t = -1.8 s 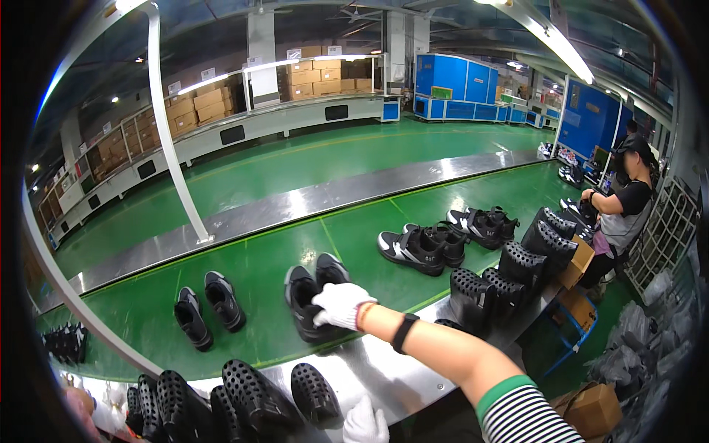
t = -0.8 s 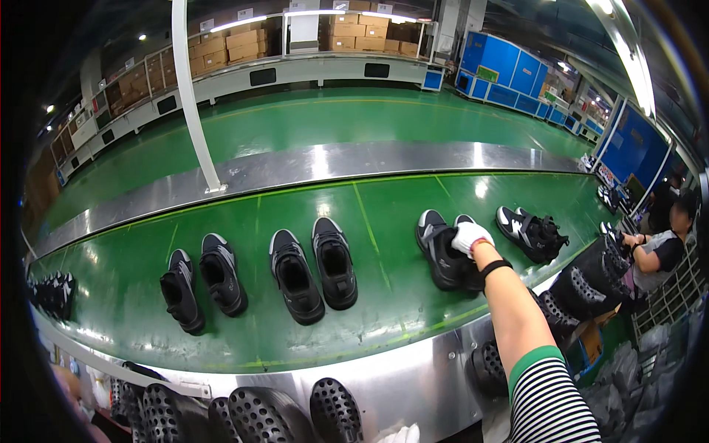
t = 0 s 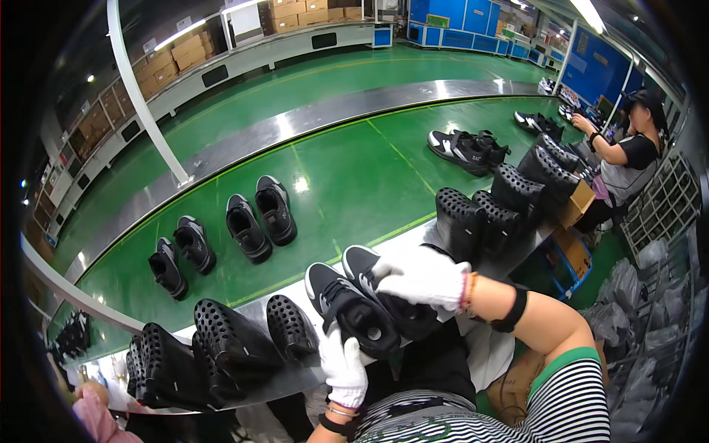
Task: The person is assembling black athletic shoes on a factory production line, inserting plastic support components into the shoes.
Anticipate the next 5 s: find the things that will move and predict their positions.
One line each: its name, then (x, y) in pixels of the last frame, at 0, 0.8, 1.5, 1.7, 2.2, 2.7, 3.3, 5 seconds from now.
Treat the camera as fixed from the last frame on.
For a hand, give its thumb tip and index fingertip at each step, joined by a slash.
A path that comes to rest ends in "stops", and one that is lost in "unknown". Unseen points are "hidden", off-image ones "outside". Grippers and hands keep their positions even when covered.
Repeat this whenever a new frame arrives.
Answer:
black and grey sneaker: (348, 308) (343, 304) (326, 294) stops
black and grey sneaker: (385, 290) (436, 292) (436, 292) (415, 294) (403, 295) (387, 299) (385, 311) (380, 270)
black perforated plastic insert: hidden (442, 258) (425, 289) (446, 284) (420, 312) hidden hidden hidden
left hand: (355, 343)/(336, 327) (397, 353)/(373, 313) (406, 302)/(394, 280) (409, 290)/(404, 280) (389, 288)/(379, 285) (387, 296)/(386, 289) (367, 323)/(369, 309) (298, 363)/(279, 349)
right hand: (386, 283)/(382, 275) (473, 287)/(468, 273) (433, 322)/(441, 289) (458, 307)/(467, 278) (438, 320)/(436, 296) (397, 322)/(407, 285) (400, 297)/(398, 288) (282, 347)/(283, 337)

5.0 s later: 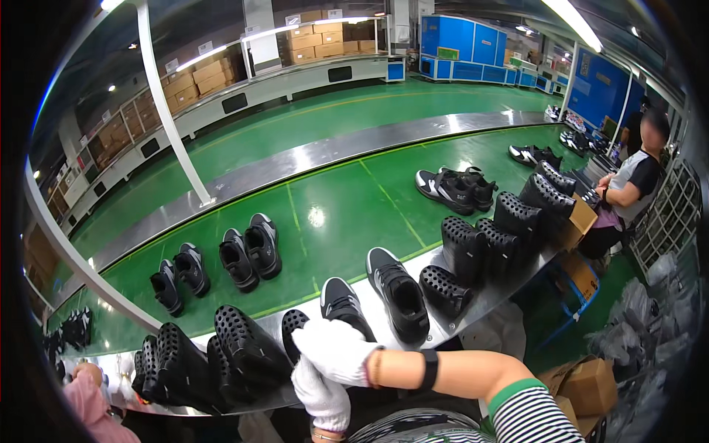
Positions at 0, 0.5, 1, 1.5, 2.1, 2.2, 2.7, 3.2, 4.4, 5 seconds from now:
black and grey sneaker: (346, 310) (346, 310) (346, 310) (346, 310) (365, 322) (364, 322) (362, 322) (364, 321) (370, 325) (361, 324)
black perforated plastic insert: (296, 330) (301, 331) (319, 348) (368, 342) (424, 339) (415, 346) (382, 344) hidden hidden hidden
left hand: (321, 369)/(304, 354) (318, 376)/(303, 361) (302, 379)/(295, 360) (358, 359)/(347, 341) (369, 332)/(364, 311) (370, 329)/(367, 312) (372, 320)/(369, 310) (376, 330)/(376, 316) (370, 357)/(360, 341) (369, 337)/(342, 319)
right hand: (309, 350)/(310, 342) (306, 353)/(303, 340) (358, 383)/(336, 362) (385, 370)/(388, 330) (437, 340)/(439, 318) (429, 344)/(430, 319) (374, 341)/(382, 314) (379, 329)/(380, 306) (386, 311)/(381, 304) (405, 321)/(403, 296)

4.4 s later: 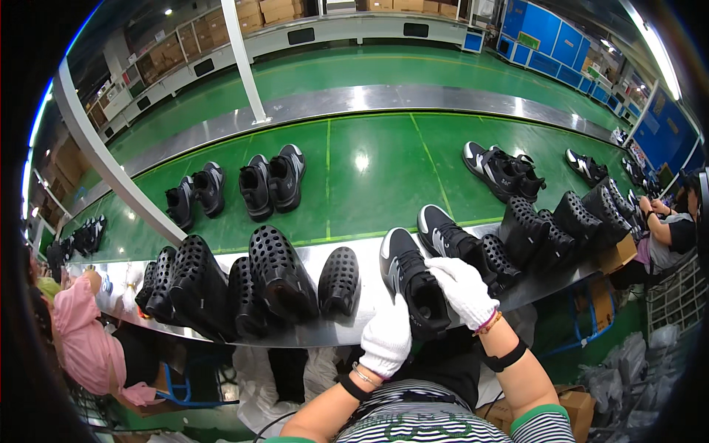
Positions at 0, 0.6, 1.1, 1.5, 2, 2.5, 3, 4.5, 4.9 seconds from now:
black and grey sneaker: (413, 282) (406, 279) (411, 246) (351, 168) (322, 172) stops
black and grey sneaker: (452, 243) (448, 249) (445, 223) (380, 147) (368, 151) stops
black and grey sneaker: (491, 171) (491, 171) (491, 171) (491, 171) (481, 176) (455, 167) (389, 187) (422, 254) (422, 254)
black and grey sneaker: (517, 172) (517, 172) (517, 172) (517, 172) (500, 167) (478, 178) (425, 207) (522, 265) (522, 265)
black perforated plastic insert: (498, 258) (498, 258) (498, 258) (498, 258) (498, 258) (498, 258) hidden (491, 264) (448, 296)
left hand: (401, 316)/(397, 296) (407, 295)/(386, 268) (404, 296)/(387, 275) (397, 324)/(390, 308) (405, 335)/(403, 318) (407, 336)/(407, 317) (402, 320)/(394, 301) (442, 305)/(424, 252) (434, 270)/(429, 260)
right hand: (434, 273)/(430, 263) (454, 288)/(460, 261) (421, 280)/(429, 266) (369, 168)/(378, 164) (505, 178)/(506, 174) (468, 160)/(472, 163) (409, 186)/(412, 188) (507, 302)/(508, 289) (449, 324)/(468, 287)

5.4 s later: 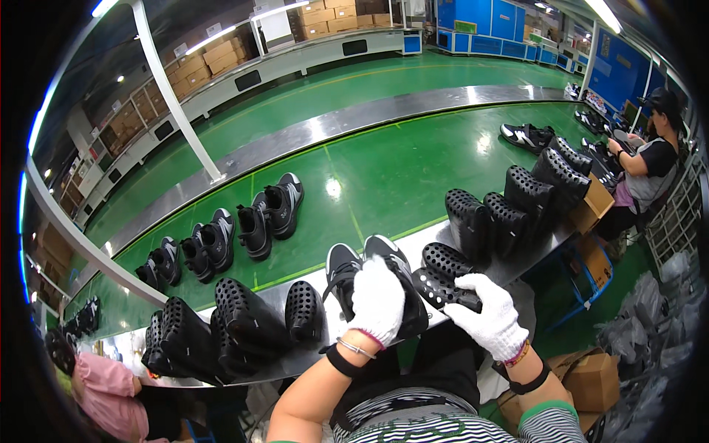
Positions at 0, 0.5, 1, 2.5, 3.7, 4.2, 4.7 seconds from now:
black and grey sneaker: (397, 279) (398, 272) (397, 277) (385, 277) (386, 256) stops
black perforated plastic insert: (302, 309) (302, 309) (302, 309) (302, 309) (304, 312) (320, 333) (393, 306)
left hand: (389, 286)/(385, 277) (396, 280)/(391, 274) (401, 285)/(399, 283) (381, 302)/(376, 283) (341, 348)/(331, 336) (302, 332)/(308, 320) (354, 309)/(345, 292)
right hand: (450, 309)/(461, 283) (403, 301)/(411, 279) (409, 285)/(418, 272) (386, 331)/(402, 310) (315, 334)/(313, 315) (360, 371)/(346, 342) (406, 328)/(413, 295)

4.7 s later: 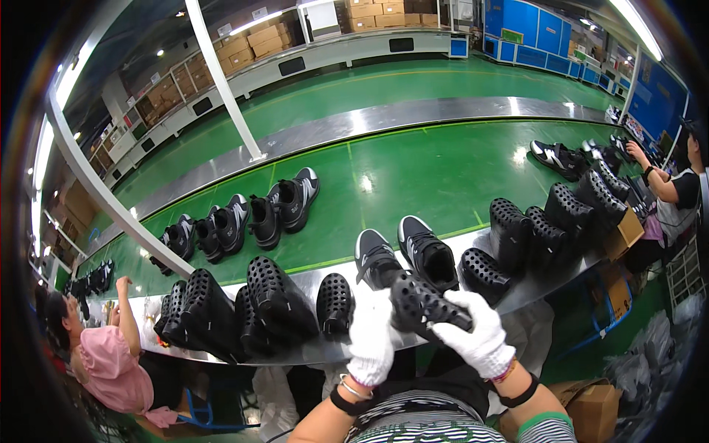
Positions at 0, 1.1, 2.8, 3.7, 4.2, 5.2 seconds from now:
black and grey sneaker: (379, 266) (393, 295) (393, 298) (365, 229) (335, 197) (335, 197)
black and grey sneaker: (428, 255) (428, 255) (428, 255) (393, 205) (369, 185) (369, 185)
stack of black perforated inserts: (485, 274) (485, 274) (485, 274) (485, 274) (485, 274) (489, 297)
left hand: (388, 306)/(381, 287) (404, 292)/(405, 281) (393, 337)/(386, 323) (401, 326)/(391, 310) (403, 329)/(396, 311) (402, 323)/(396, 309)
right hand: (437, 331)/(449, 298) (404, 314)/(420, 282) (422, 290)/(418, 282) (378, 244)/(386, 231) (354, 246)/(358, 238) (477, 324)/(500, 296)

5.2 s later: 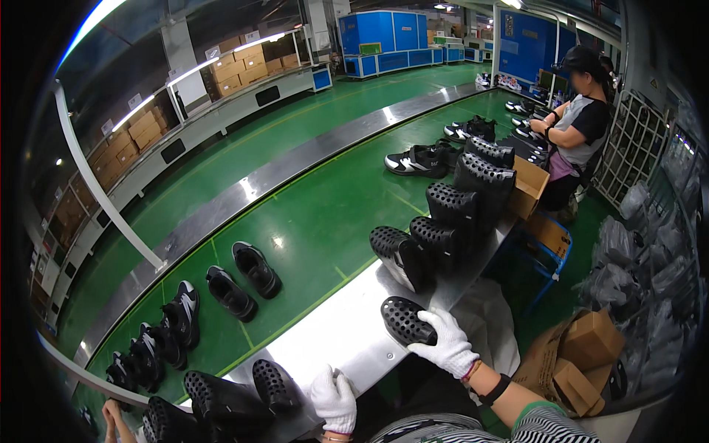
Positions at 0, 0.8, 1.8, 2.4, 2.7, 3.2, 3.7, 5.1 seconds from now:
stack of black perforated inserts: (409, 322) (439, 262) (446, 230) (433, 229) stops
stack of black perforated inserts: (397, 246) (397, 246) (397, 246) (397, 246) (397, 246) (395, 244) (399, 241) (398, 301)
left hand: (343, 378)/(331, 368) (343, 379)/(339, 374) (350, 379)/(341, 369) (343, 378)/(344, 378) (345, 377)/(347, 376) (350, 379)/(341, 370) (353, 378)/(345, 370) (353, 378)/(347, 369)
right hand: (412, 348)/(422, 314) (447, 304)/(467, 258) (452, 246)/(467, 216) (417, 267)/(435, 226) (395, 273)/(411, 230) (398, 270)/(414, 231) (404, 268)/(425, 229) (411, 327)/(424, 294)

